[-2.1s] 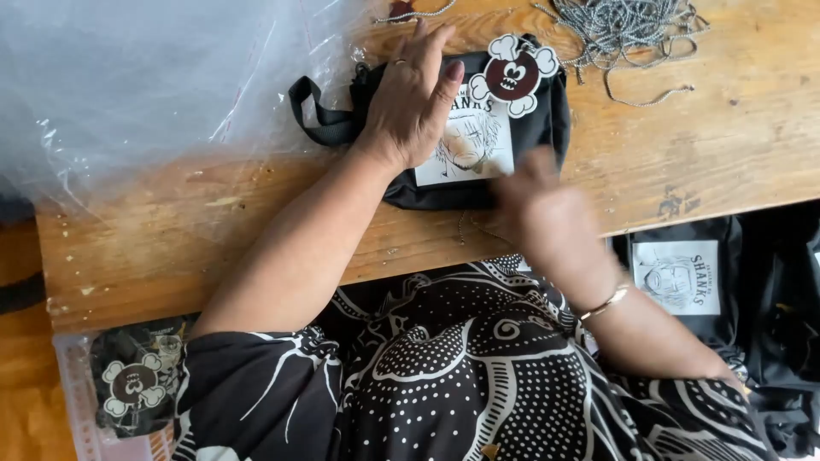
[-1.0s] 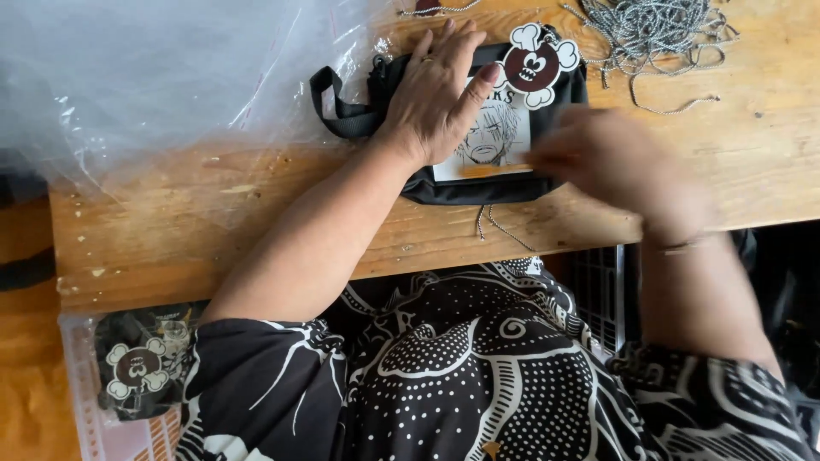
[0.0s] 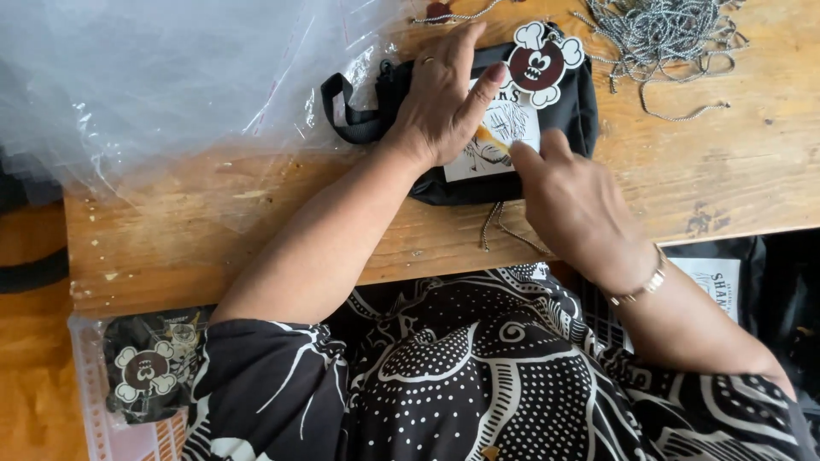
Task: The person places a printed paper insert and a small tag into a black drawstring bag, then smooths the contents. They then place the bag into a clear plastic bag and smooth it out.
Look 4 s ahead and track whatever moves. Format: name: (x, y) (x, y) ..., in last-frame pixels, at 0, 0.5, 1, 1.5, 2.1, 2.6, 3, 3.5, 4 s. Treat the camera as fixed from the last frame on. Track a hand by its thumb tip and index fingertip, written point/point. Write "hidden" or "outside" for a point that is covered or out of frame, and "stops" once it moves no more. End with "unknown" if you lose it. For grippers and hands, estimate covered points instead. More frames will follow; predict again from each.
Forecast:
black pouch with printed patch: (492, 128) (488, 125) (487, 124) (486, 123) (486, 121) (484, 121) (481, 110) (477, 118) (486, 125)
orange toothbrush: (510, 152) (527, 132) (532, 158) (586, 149) (688, 91) (489, 55) (537, 55) (483, 113) (481, 174)
left hand: (496, 69)/(486, 18) (503, 80)/(491, 27) (516, 106)/(503, 45) (512, 128)/(505, 49) (511, 137)/(492, 32) (459, 37)/outside (479, 49)/outside (480, 43)/(454, 11) (474, 60)/(440, 40)
right hand: (555, 172)/(530, 171) (565, 151)/(530, 134) (558, 170)/(532, 155) (592, 155)/(585, 149) (697, 99)/(702, 90) (480, 58)/(486, 57) (553, 60)/(548, 62) (534, 114)/(511, 121) (483, 194)/(484, 170)

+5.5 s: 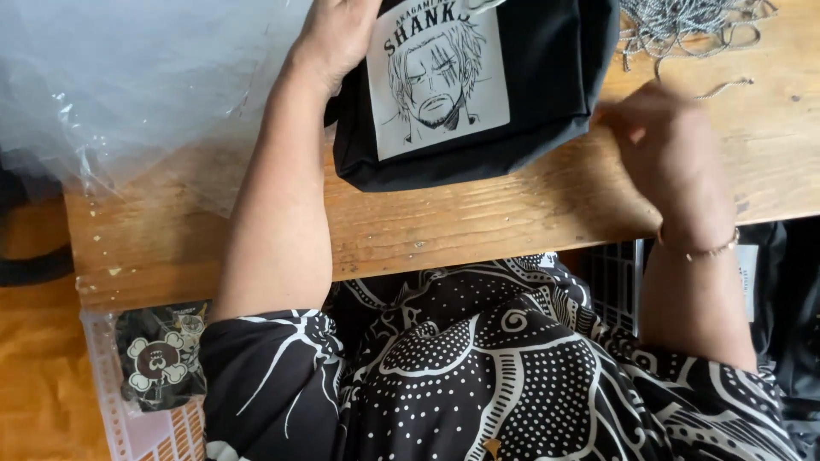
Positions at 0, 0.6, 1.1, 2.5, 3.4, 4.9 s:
black pouch with printed patch: hidden (463, 127) (474, 137) (484, 132) stops
orange toothbrush: (607, 115) (634, 73) (681, 72) (460, 125) (551, 189) (572, 121)
right hand: (612, 128)/(597, 122) (645, 103)/(643, 73) (700, 107)/(690, 72) (502, 145)/(476, 120) (594, 194)/(585, 185) (595, 138)/(583, 116)

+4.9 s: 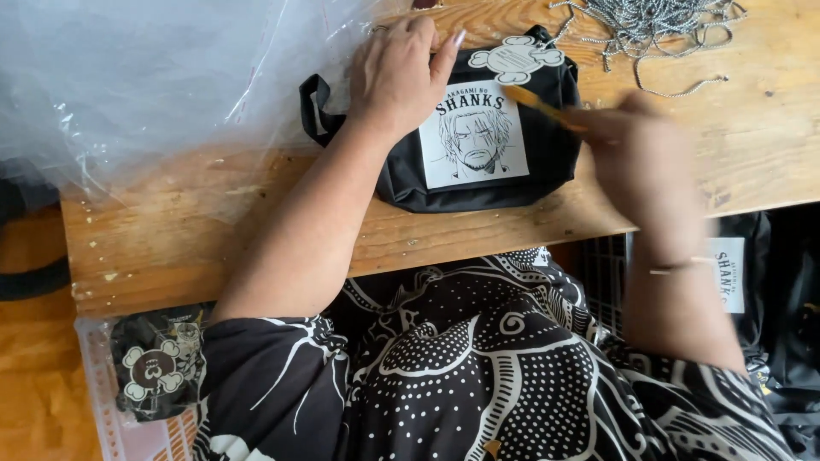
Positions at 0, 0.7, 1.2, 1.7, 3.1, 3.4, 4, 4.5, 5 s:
black pouch with printed patch: (474, 128) (474, 128) (474, 126) (474, 126) (475, 124) (475, 123) (479, 108) (552, 24) (474, 72)
orange toothbrush: (559, 117) (494, 112) (570, 105) (556, 94) (570, 125) (570, 134) (622, 109) (779, 56) (615, 81)
skull and crossbones tag: (515, 59) (515, 59) (515, 59) (515, 59) (515, 59) (515, 59) (502, 4) (532, 70) (565, 141)
left hand: (457, 34)/(429, 58) (459, 31)/(432, 57) (459, 30)/(430, 63) (455, 30)/(426, 63) (449, 56)/(437, 55) (449, 55)/(436, 51) (454, 52)/(430, 43) (475, 41)/(485, 68) (514, 144)/(486, 108)
right hand: (582, 133)/(569, 112) (519, 124)/(495, 118) (585, 122)/(564, 93) (580, 121)/(546, 88) (591, 141)/(584, 124) (597, 160)/(575, 134) (641, 123)/(636, 102) (785, 93)/(797, 53) (639, 93)/(626, 70)

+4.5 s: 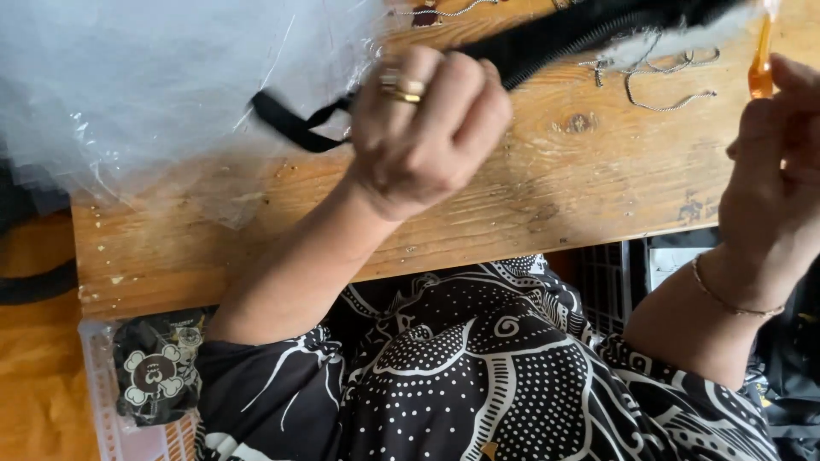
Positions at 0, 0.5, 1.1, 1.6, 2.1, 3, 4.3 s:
black pouch with printed patch: (545, 41) (472, 84) (468, 86) (473, 87) (475, 94) stops
orange toothbrush: (762, 70) (609, 93) (517, 91) (529, 48) (545, 40) (572, 49) (544, 116)
skull and crossbones tag: (524, 76) (557, 152) stops
left hand: (472, 56)/(482, 81) (512, 154)/(485, 118) (491, 145)/(450, 20) (493, 149)/(448, 16) (490, 166)/outside (489, 169)/(445, 1) (501, 99)/(482, 35)
right hand: (769, 105)/(779, 68) (631, 105)/(618, 83) (542, 86)/(523, 78) (548, 54)/(537, 44) (562, 49)/(543, 38) (586, 49)/(578, 37) (569, 110)/(556, 102)

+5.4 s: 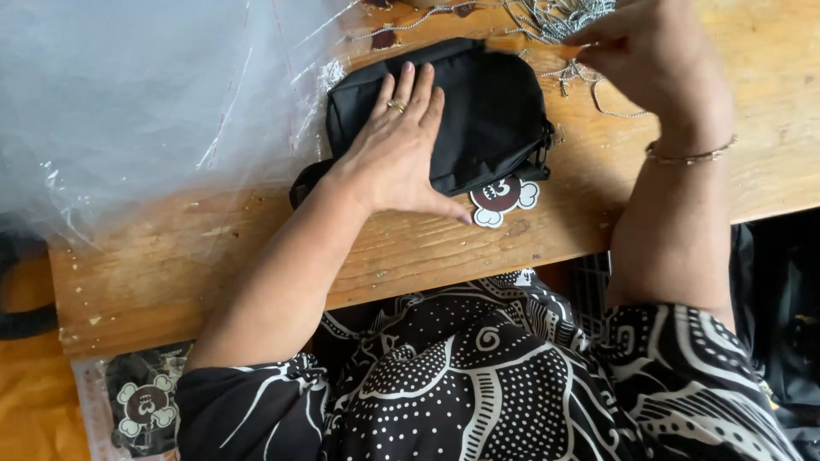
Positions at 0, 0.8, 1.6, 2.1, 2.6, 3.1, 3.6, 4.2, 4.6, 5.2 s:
black pouch with printed patch: (438, 118) (461, 94) (440, 142) (451, 152) (446, 153) (445, 152) (444, 159) (448, 158) (446, 160) (436, 157)
orange toothbrush: (559, 49) (581, 18) (519, 43) stops
skull and crossbones tag: (500, 195) (536, 164) (516, 26) (514, 36) (547, 46) (509, 96) (501, 116) (507, 113) (500, 111) (508, 96)
left hand: (473, 219)/(441, 86) (430, 121)/(430, 150) (406, 69)/(408, 82) (507, 176)/(473, 94) (504, 181)/(475, 96) (505, 194)/(473, 77) (493, 211)/(483, 76) (497, 204)/(485, 85) (498, 206)/(473, 74) (478, 190)/(433, 72)
right hand: (569, 65)/(557, 50) (600, 30)/(582, 19) (593, 54)/(590, 70) (547, 94)/(513, 34) (538, 31)/(539, 36) (499, 83)/(517, 70) (498, 97)/(503, 74) (494, 94)/(504, 67) (480, 84)/(495, 39) (418, 153)/(436, 75)

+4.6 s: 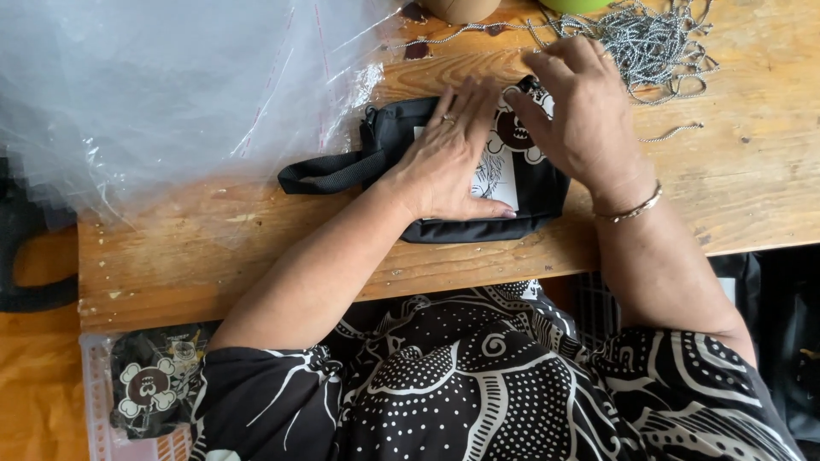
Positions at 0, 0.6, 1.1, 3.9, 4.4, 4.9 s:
left hand: (514, 216)/(500, 88) (496, 198)/(461, 84) (489, 219)/(459, 86) (503, 172)/(475, 91) (421, 58)/(442, 77) (433, 71)/(433, 81)
right hand: (507, 98)/(525, 57) (442, 158)/(465, 86) (446, 153)/(461, 86) unknown

